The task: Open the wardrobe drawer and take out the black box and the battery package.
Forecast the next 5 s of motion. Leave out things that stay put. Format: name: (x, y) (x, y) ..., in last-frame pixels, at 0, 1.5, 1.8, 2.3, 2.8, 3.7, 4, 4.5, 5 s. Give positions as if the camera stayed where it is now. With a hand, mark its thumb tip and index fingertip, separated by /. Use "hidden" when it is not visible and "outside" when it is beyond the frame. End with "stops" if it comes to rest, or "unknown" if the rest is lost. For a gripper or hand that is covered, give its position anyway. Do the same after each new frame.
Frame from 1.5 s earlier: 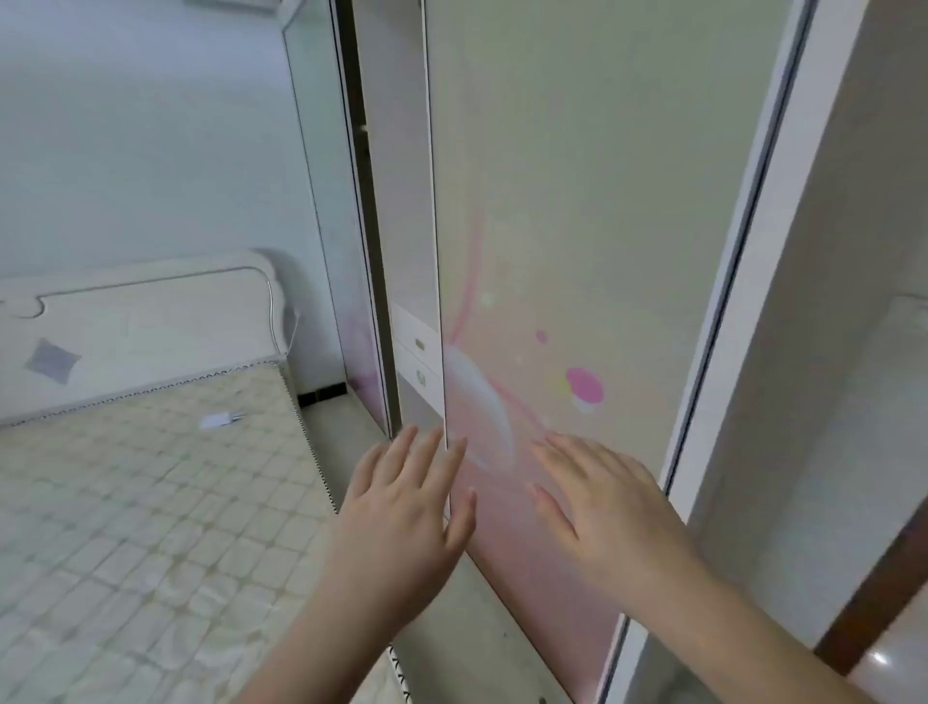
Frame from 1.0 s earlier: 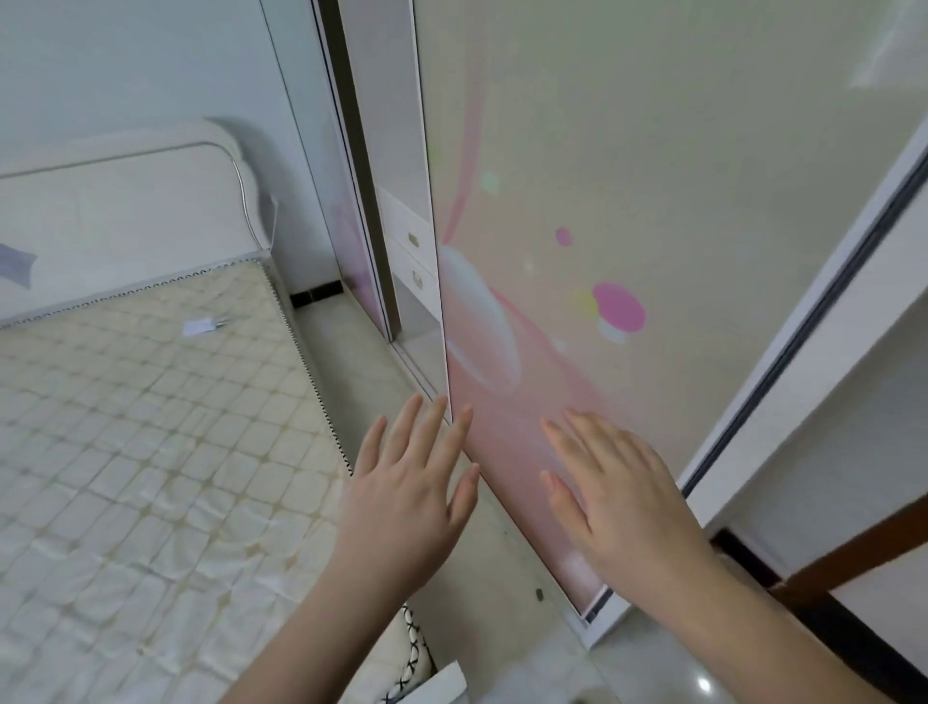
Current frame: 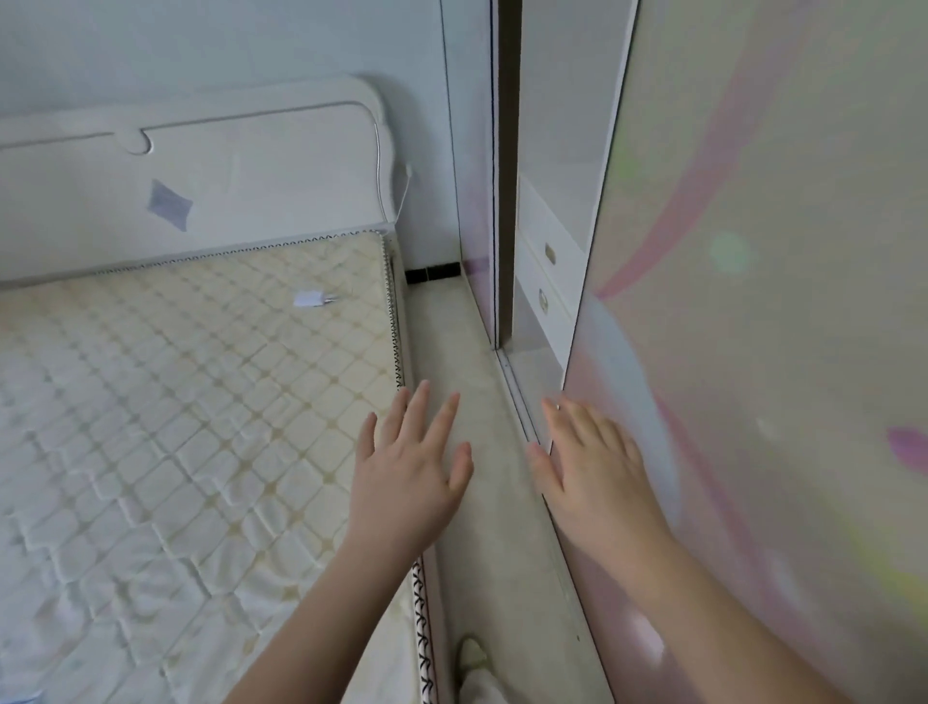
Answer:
left hand: (463, 443)/(453, 394) (373, 172)/(370, 162) (421, 165)/(421, 158) (514, 154)/(525, 141) (521, 190)/(543, 186) (533, 246)/(546, 246) (538, 243)/(542, 245) (539, 221)/(546, 223) (531, 225)/(539, 234)
right hand: (536, 446)/(544, 400) (396, 172)/(401, 167) (444, 146)/(454, 149) (534, 160)/(550, 161) (542, 173)/(563, 181) (544, 254)/(556, 264) (553, 250)/(545, 258) (549, 252)/(537, 251) (528, 227)/(521, 229)

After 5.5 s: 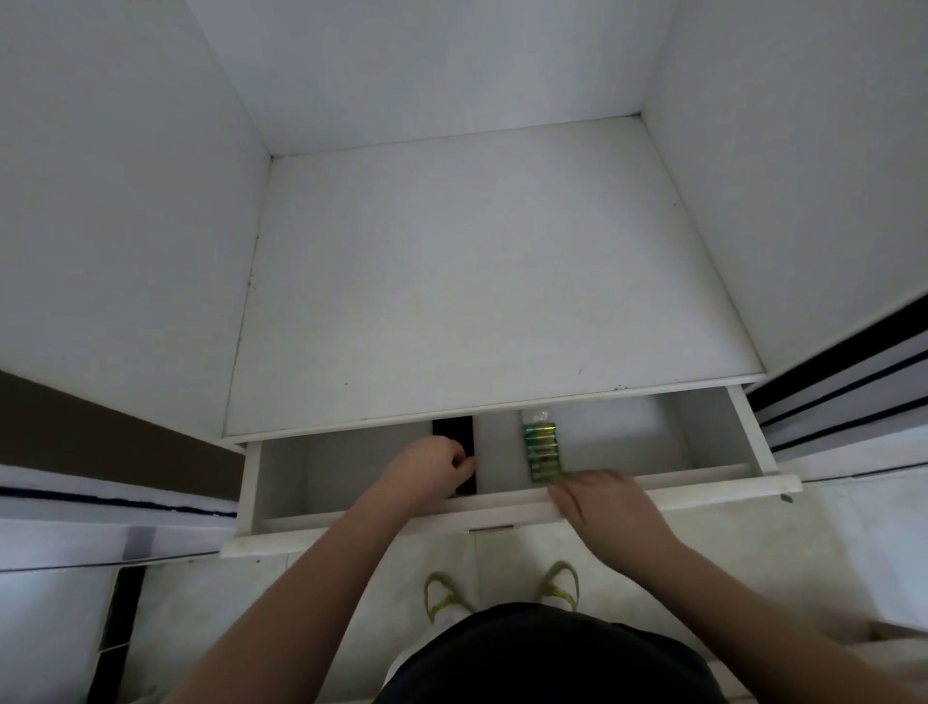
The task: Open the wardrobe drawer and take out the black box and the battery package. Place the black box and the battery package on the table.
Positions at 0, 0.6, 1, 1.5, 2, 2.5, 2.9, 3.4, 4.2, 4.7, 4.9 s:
white wardrobe drawer: (505, 511) (519, 551) stops
black box sleeve: (455, 444) (459, 465) (458, 467) (461, 471) (482, 466) (528, 463) (558, 471) (571, 453) (802, 595) outside outside
green battery package: (542, 447) (543, 448) (542, 452) (538, 456) (565, 453) (605, 459) (641, 468) (723, 441) outside outside outside
left hand: (473, 455)/(452, 477) (476, 455)/(421, 446) (479, 464)/(438, 462) (479, 468)/(451, 456) (488, 470)/(466, 455) (511, 481)/(504, 450) (529, 478)/(522, 446) (545, 446)/(537, 409) (757, 559)/(756, 512) outside outside
right hand: (553, 481)/(552, 491) (524, 453)/(565, 440) (523, 463)/(572, 448) (519, 476)/(555, 451) (541, 457)/(543, 444) (576, 482)/(570, 459) (600, 488)/(594, 466) (630, 449)/(629, 408) (909, 659)/(882, 637) outside outside

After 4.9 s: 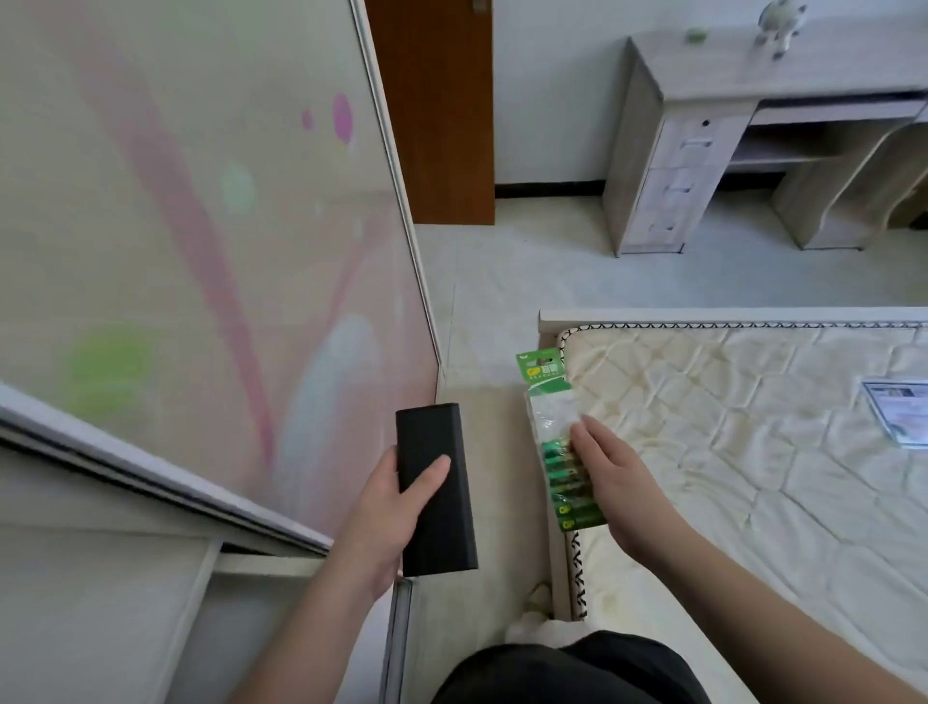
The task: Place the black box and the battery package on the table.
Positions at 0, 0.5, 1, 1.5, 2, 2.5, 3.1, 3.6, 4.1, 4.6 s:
black box sleeve: (436, 489) (494, 359) (496, 246) (502, 189) (519, 143) (546, 97) (592, 72) (667, 57) (733, 24) (802, 26)
green battery package: (560, 440) (599, 334) (579, 245) (580, 183) (588, 146) (607, 108) (637, 91) (709, 63) (766, 33) (838, 41)
left hand: (447, 459)/(442, 443) (490, 331)/(492, 326) (494, 220)/(499, 226) (503, 166)/(508, 174) (523, 126)/(527, 133) (555, 85)/(559, 90) (601, 60)/(606, 67) (669, 49)/(679, 48) (738, 14)/(743, 18) (805, 17)/(809, 21)
right hand: (573, 422)/(550, 432) (615, 317)/(591, 323) (591, 224)/(574, 231) (590, 166)/(573, 176) (599, 130)/(583, 135) (615, 96)/(600, 97) (645, 73)/(632, 82) (722, 47)/(710, 49) (779, 16)/(764, 22) (852, 24)/(835, 32)

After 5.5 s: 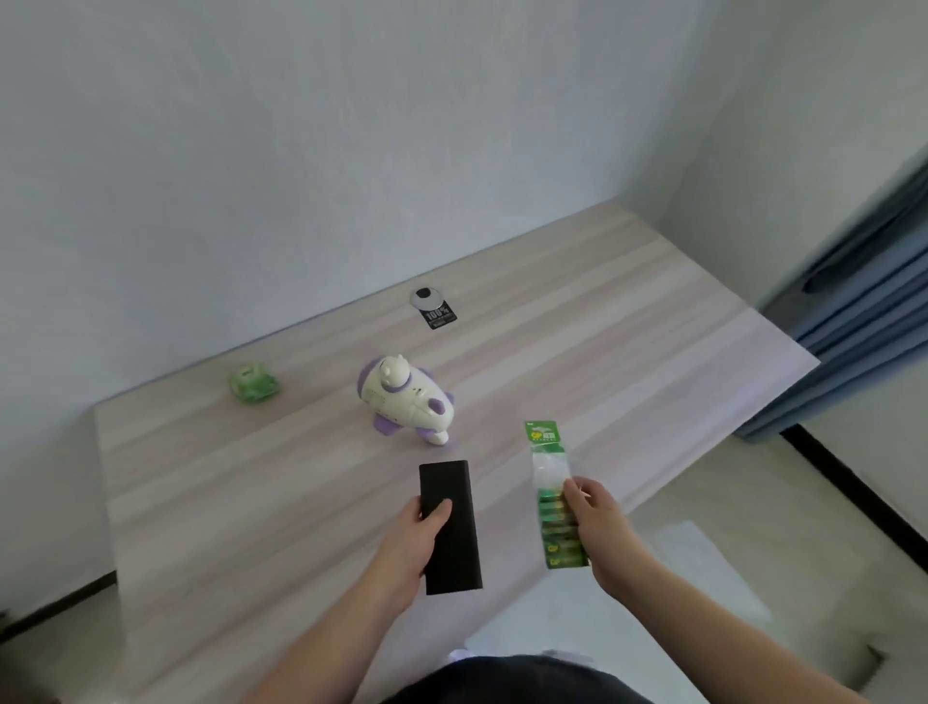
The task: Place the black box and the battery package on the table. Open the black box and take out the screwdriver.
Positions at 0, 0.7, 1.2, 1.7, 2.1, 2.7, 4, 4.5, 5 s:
black box sleeve: (451, 527) (487, 499) (499, 485) (483, 478) (476, 484) (467, 488) (466, 493) (449, 502) (450, 501)
green battery package: (555, 494) (545, 435) (552, 421) stops
left hand: (451, 501)/(448, 499) (491, 494)/(471, 487) (498, 481)/(482, 483) (481, 480)/(466, 468) (465, 481)/(450, 465) (443, 488)/(427, 520) (447, 500)/(427, 518) (428, 510)/(408, 540) (489, 514)/(455, 471)
right hand: (569, 482)/(560, 484) (546, 426)/(548, 432) (558, 413)/(566, 415) (528, 440)/(520, 440) (510, 457)/(505, 453) (526, 467)/(508, 459) (513, 470)/(513, 470) (517, 470)/(515, 471) (506, 468)/(514, 466)

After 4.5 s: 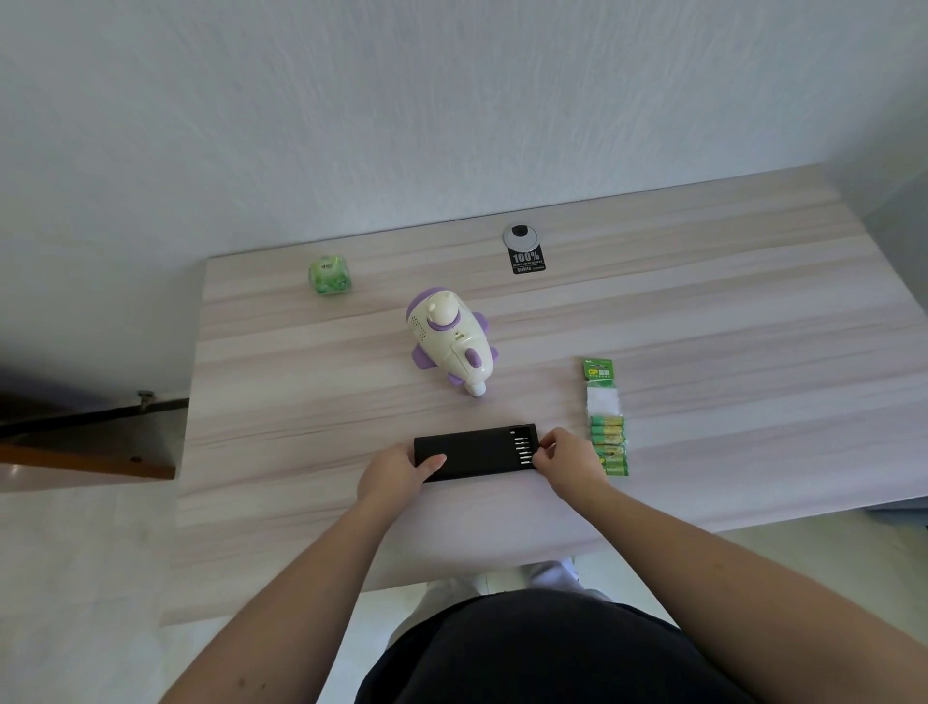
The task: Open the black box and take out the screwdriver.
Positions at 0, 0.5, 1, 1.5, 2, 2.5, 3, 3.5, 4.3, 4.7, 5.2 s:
black box sleeve: (464, 454) (465, 454) (464, 446) (462, 447) (454, 450) (446, 450) (413, 457) (411, 459) (397, 461) (390, 471) (403, 462)
black screwdriver bit tray: (523, 447) (525, 449) (525, 445) (522, 444) (519, 445) (512, 446) (495, 447) (493, 448) (493, 447) (500, 445) (505, 444)
left hand: (441, 454)/(413, 473) (497, 482)/(481, 427) (488, 477)/(485, 430) (486, 480)/(482, 430) (477, 485)/(474, 433) (465, 484)/(465, 434) (429, 492)/(432, 440) (429, 496)/(429, 444) (416, 476)/(401, 435) (450, 462)/(446, 431) (423, 475)/(422, 446)
right hand: (544, 451)/(542, 450) (533, 445)/(544, 445) (539, 448)/(543, 455) (534, 442)/(541, 450) (532, 442)/(535, 451) (532, 442)/(533, 448) (531, 442)/(532, 449) (531, 442)/(533, 450) (538, 439)/(550, 444) (553, 450)/(554, 435) (521, 448)/(545, 407)

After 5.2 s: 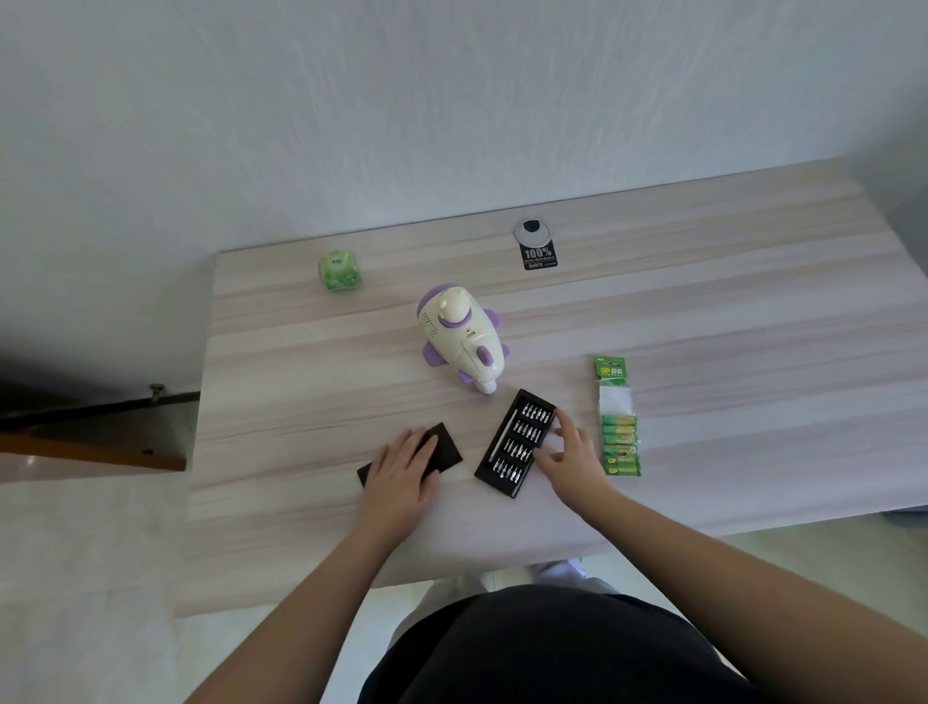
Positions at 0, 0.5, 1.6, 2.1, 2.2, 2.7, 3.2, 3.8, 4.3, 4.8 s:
black box sleeve: (412, 459) (433, 461) (378, 460) stops
black screwdriver bit tray: (515, 443) (512, 456) (418, 452) stops
left hand: (432, 472)/(431, 443) (433, 473)/(419, 430) (390, 508)/(359, 430) (395, 506)/(357, 433) (395, 507)/(358, 432) (405, 468)/(389, 430) (409, 481)/(395, 419) stops
right hand: (532, 447)/(556, 405) (511, 466)/(540, 404) (417, 460)/(431, 399) (420, 455)/(438, 419) (421, 456)/(440, 423) (462, 458)/(457, 447) (466, 457)/(451, 450) (425, 448)/(424, 422) (422, 446)/(424, 422) (425, 441)/(417, 430)

